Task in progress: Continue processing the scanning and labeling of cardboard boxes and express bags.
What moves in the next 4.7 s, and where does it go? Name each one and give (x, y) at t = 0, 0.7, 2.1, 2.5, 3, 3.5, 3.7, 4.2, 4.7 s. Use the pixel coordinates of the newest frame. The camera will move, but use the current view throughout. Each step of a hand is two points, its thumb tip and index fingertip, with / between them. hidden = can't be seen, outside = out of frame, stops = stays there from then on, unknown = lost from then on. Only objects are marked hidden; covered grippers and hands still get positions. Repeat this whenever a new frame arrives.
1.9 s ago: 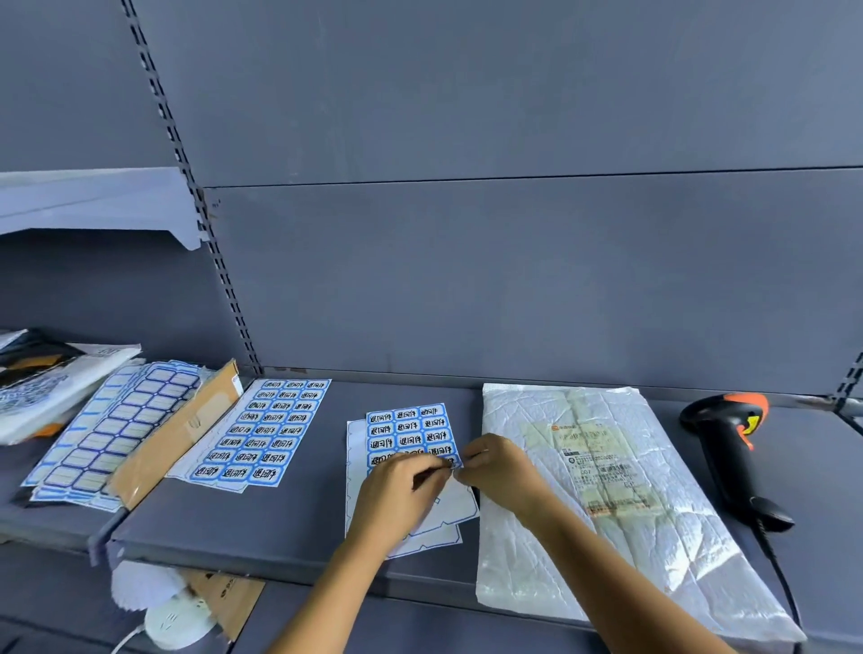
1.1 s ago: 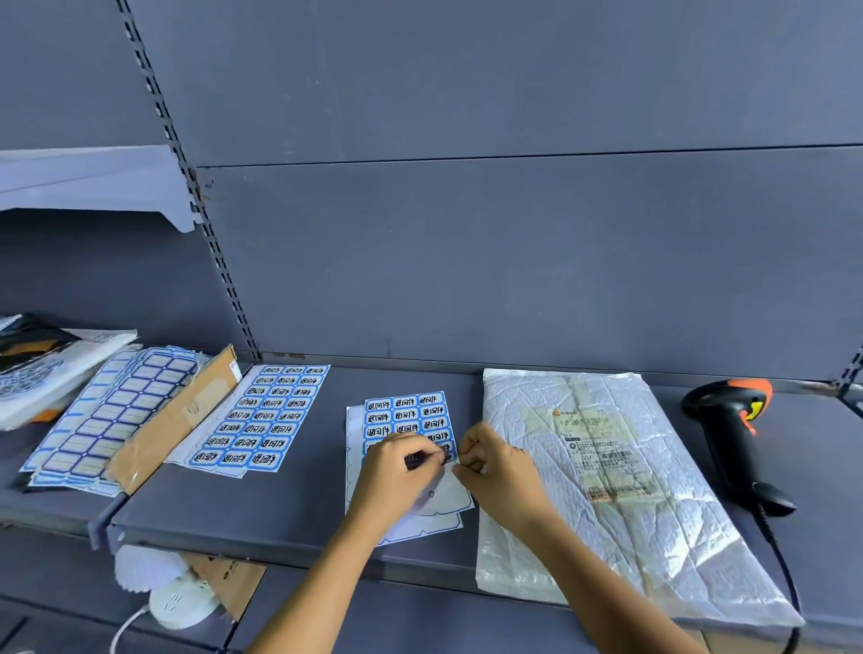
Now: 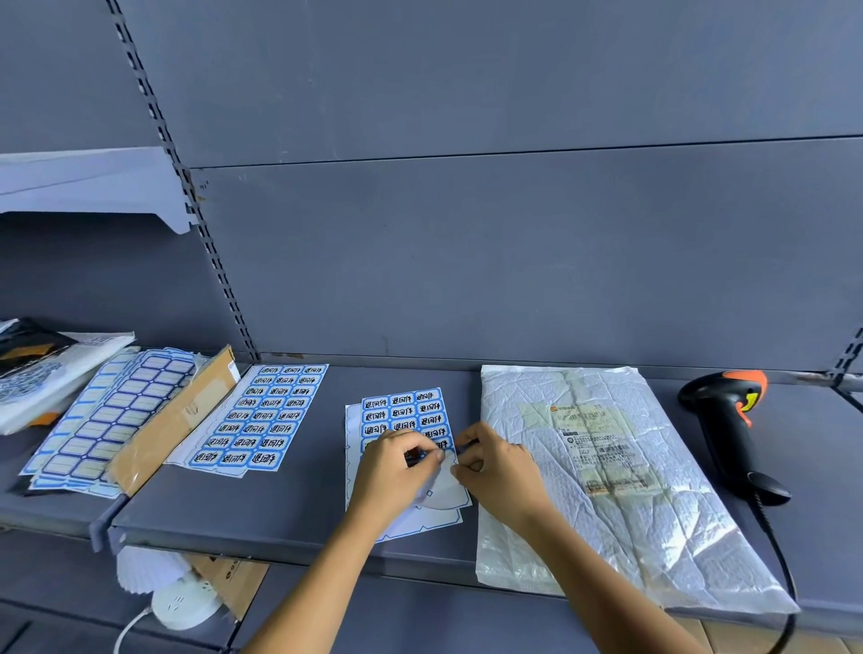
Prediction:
large white padded mailer: (601, 475) (601, 475) (601, 475) (601, 475) (601, 475) (618, 477) (661, 486) outside hidden
blue-bordered label sticker: hidden (418, 459) (656, 429) (658, 425) (662, 420) (673, 409) (739, 418) outside hidden
left hand: (439, 452)/(439, 460) (413, 425)/(414, 436) (600, 455)/(603, 437) (600, 452)/(603, 433) (598, 451)/(600, 433) (578, 438)/(585, 430) (552, 436)/(561, 435) outside unknown
right hand: (457, 460)/(458, 443) (447, 447)/(452, 435) (680, 436)/(680, 439) (653, 458)/(655, 459) (640, 431)/(661, 436) (670, 472)/(664, 443) (723, 487)/(722, 447) outside unknown

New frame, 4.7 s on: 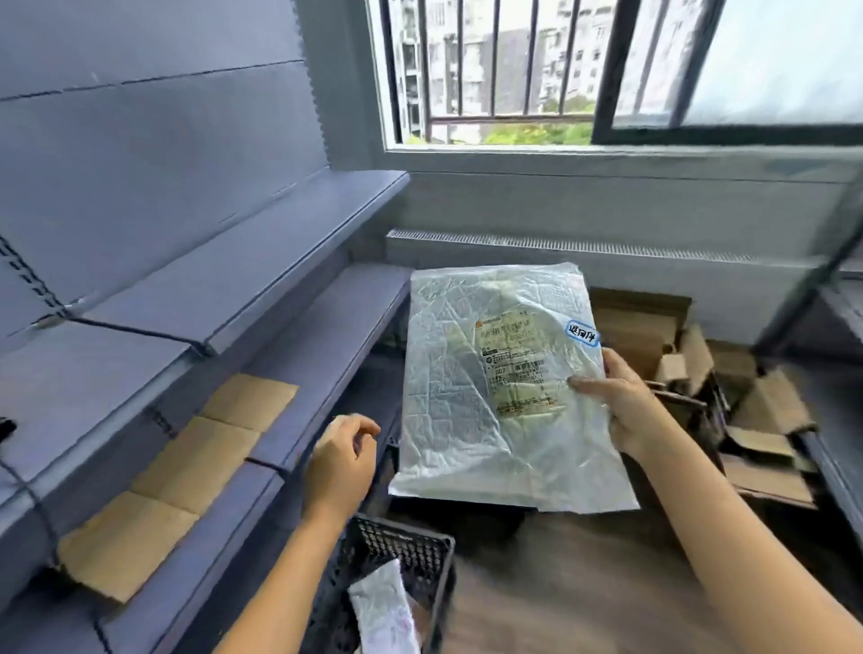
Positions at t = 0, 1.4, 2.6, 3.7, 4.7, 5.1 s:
large white padded mailer: (506, 388) (691, 278) (495, 279) (478, 421) (480, 414) (480, 414)
blue-bordered label sticker: (583, 333) (745, 249) (480, 253) (477, 395) (481, 386) hidden
left hand: (362, 435)/(377, 432) (596, 289)/(603, 289) (509, 313)/(488, 329) (502, 444)/(491, 450) (506, 432)/(480, 417) (461, 451)/(436, 444)
right hand: (567, 387)/(569, 353) (736, 272)/(734, 258) (505, 263)/(492, 255) (508, 400)/(508, 396) (499, 409)/(480, 408) (472, 420)/(450, 421)

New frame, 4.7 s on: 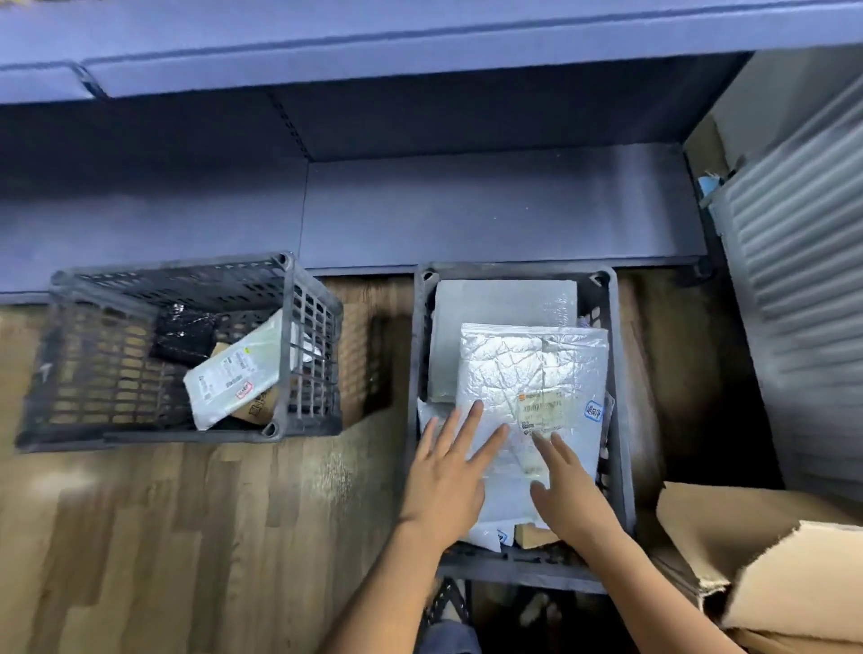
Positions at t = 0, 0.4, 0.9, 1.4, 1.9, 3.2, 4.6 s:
small white express bag with red sticker: (243, 371) (243, 371) (243, 371) (243, 371) (243, 371) outside hidden
left hand: (476, 506)/(498, 432) (254, 438)/(246, 363) outside (40, 379)/(39, 337) (141, 380)/(139, 349) outside unknown
right hand: (536, 479)/(531, 422) (365, 441)/(367, 375) (100, 434)/(107, 405) (123, 373)/(127, 366) (235, 353)/(257, 370) outside unknown

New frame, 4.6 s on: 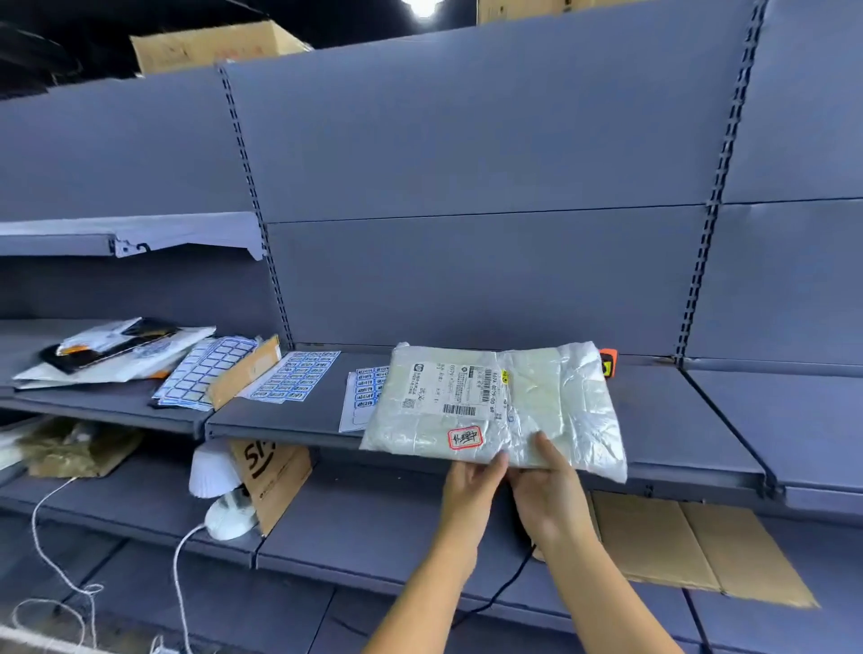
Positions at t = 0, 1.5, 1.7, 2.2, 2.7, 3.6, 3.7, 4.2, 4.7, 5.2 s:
small white express bag with red sticker: (494, 407) (478, 357) (479, 357) (474, 363) (471, 363) (447, 315) (443, 318) (447, 324) (453, 324) (450, 313)
black and orange barcode scanner: (608, 364) (583, 372) (586, 370) (502, 334) (502, 346) (539, 333) (539, 335) (551, 305) (550, 293) (462, 325)
left hand: (505, 454)/(495, 432) (454, 349)/(464, 345) (454, 350)/(464, 343) (458, 367)/(468, 352) (458, 364)/(465, 352) (461, 343)/(465, 337) (458, 343)/(469, 337) (437, 336)/(449, 347) (435, 335)/(437, 337) (451, 341)/(455, 339)
right hand: (528, 432)/(515, 415) (568, 386)/(593, 385) (573, 387)/(588, 382) (494, 343)/(494, 336) (496, 347)/(493, 348) (514, 341)/(547, 327) (515, 340)/(550, 327) (527, 321)/(561, 298) (527, 307)/(560, 283) (456, 352)/(465, 328)

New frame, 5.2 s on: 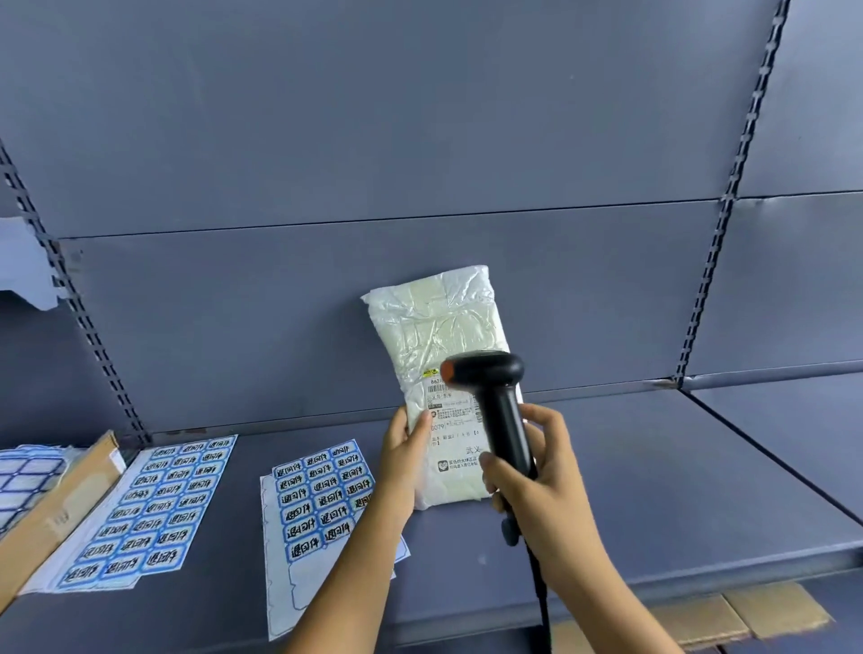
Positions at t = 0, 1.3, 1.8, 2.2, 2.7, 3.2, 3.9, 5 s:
small white express bag with red sticker: (445, 382) (489, 472) (499, 503) stops
black and orange barcode scanner: (498, 418) (579, 423) (590, 444) stops
partly used sheet of blue labels: (330, 515) (330, 515) (330, 515) (355, 504) (364, 490) (368, 503) (366, 513) (343, 518)
blue-bordered label sticker: (339, 529) (339, 529) (339, 529) hidden hidden hidden hidden (458, 403)
left hand: (432, 412)/(438, 408) (452, 462)/(446, 453) (363, 543)/(340, 489) (380, 528)/(370, 499) (365, 525)/(370, 508) (372, 522)/(372, 522) (345, 503)/(346, 516) (398, 509)/(401, 506)
right hand: (485, 461)/(500, 421) (572, 432)/(554, 427) (385, 503)/(393, 489) (376, 521)/(374, 509) (379, 515)/(404, 474) (375, 521)/(404, 479) (384, 522)/(366, 494) (475, 408)/(480, 420)

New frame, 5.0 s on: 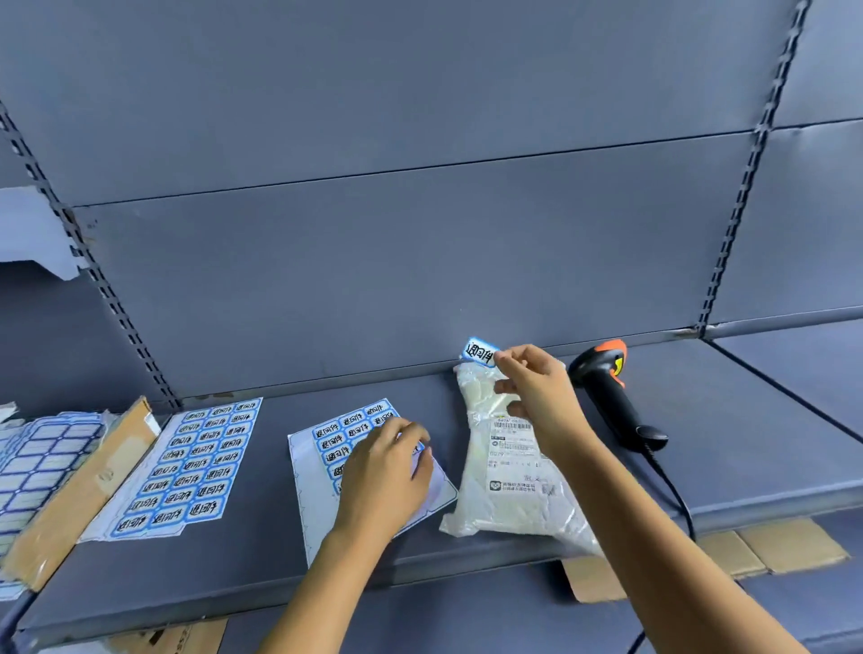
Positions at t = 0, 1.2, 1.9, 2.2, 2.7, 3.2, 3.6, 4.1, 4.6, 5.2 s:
small white express bag with red sticker: (515, 452) (515, 452) (520, 434) (567, 434) outside hidden hidden hidden hidden hidden
blue-bordered label sticker: (480, 353) (572, 454) (565, 437) (619, 441) outside hidden hidden hidden hidden hidden
left hand: (425, 458)/(427, 455) (546, 463)/(545, 449) (459, 436)/(467, 420) (457, 439)/(469, 429) outside unknown
right hand: (497, 359)/(502, 369) (588, 437)/(602, 463) (561, 484)/(554, 446) (602, 494)/(598, 446) outside unknown

